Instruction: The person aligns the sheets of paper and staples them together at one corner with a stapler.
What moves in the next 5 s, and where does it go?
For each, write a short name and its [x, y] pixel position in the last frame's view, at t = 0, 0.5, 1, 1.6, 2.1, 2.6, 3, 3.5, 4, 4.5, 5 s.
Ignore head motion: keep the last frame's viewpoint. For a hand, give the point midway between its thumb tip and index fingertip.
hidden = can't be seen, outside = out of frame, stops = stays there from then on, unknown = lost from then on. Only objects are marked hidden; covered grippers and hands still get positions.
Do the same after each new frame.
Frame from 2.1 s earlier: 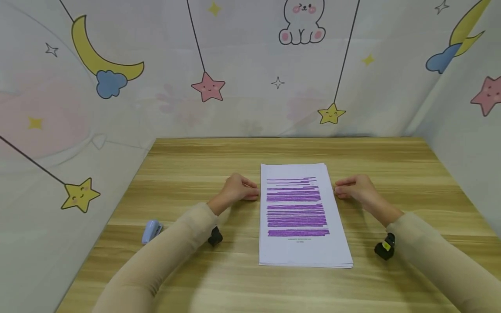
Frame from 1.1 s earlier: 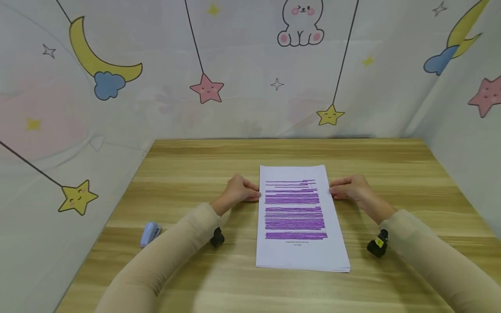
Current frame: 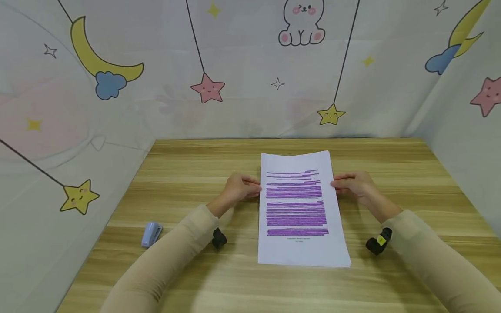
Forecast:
stack of white sheets with purple lines: [297, 206] [297, 177] [300, 151] [298, 151] [297, 152] stops
left hand: [257, 186] [253, 161] [252, 147] [251, 149] [250, 150] stops
right hand: [324, 180] [332, 156] [340, 143] stops

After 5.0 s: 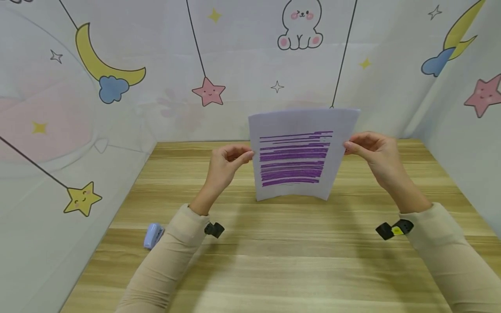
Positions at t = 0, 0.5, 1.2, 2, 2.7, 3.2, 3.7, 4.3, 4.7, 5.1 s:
stack of white sheets with purple lines: [297, 156] [298, 155] [301, 167] [301, 194] [300, 208] [300, 214] [300, 217] stops
left hand: [248, 153] [247, 152] [250, 155] [252, 174] [255, 187] [256, 192] [257, 195] stops
right hand: [339, 144] [340, 143] [341, 146] [335, 166] [330, 179] [327, 185] [324, 188] stops

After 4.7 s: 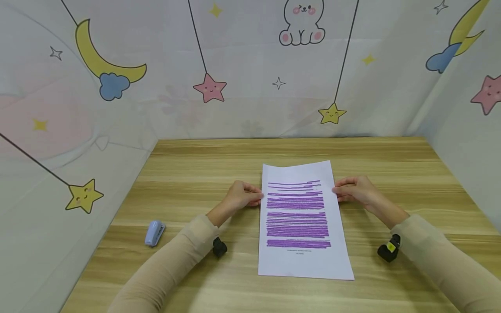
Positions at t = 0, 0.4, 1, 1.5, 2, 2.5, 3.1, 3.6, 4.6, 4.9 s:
left hand: [259, 194] [258, 195] [258, 194] [258, 194] [247, 193] [219, 187] [188, 190] [171, 199] [150, 231] [150, 231]

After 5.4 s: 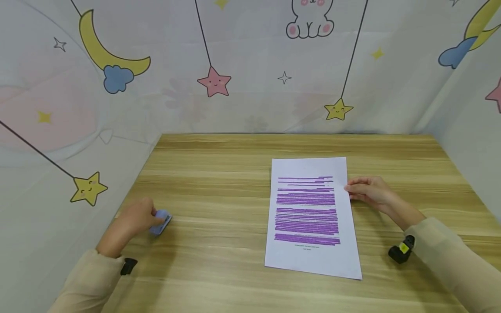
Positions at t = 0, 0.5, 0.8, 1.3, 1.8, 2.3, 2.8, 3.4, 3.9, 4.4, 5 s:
small light blue stapler: [160, 223] [176, 212] [186, 207] [202, 195] [222, 184] [234, 180] [243, 177] [256, 174] [261, 172] stops
left hand: [155, 220] [172, 212] [181, 206] [197, 190] [217, 181] [230, 176] [238, 173] [248, 169] [253, 170] stops

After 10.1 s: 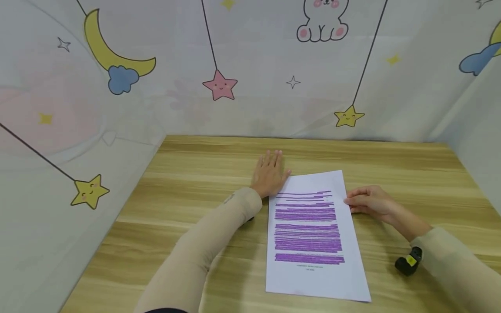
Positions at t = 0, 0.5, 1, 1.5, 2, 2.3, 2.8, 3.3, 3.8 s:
left hand: [281, 160] [281, 159] [282, 161] [283, 161] [282, 162] [281, 161] [282, 164] [281, 167] [272, 171]

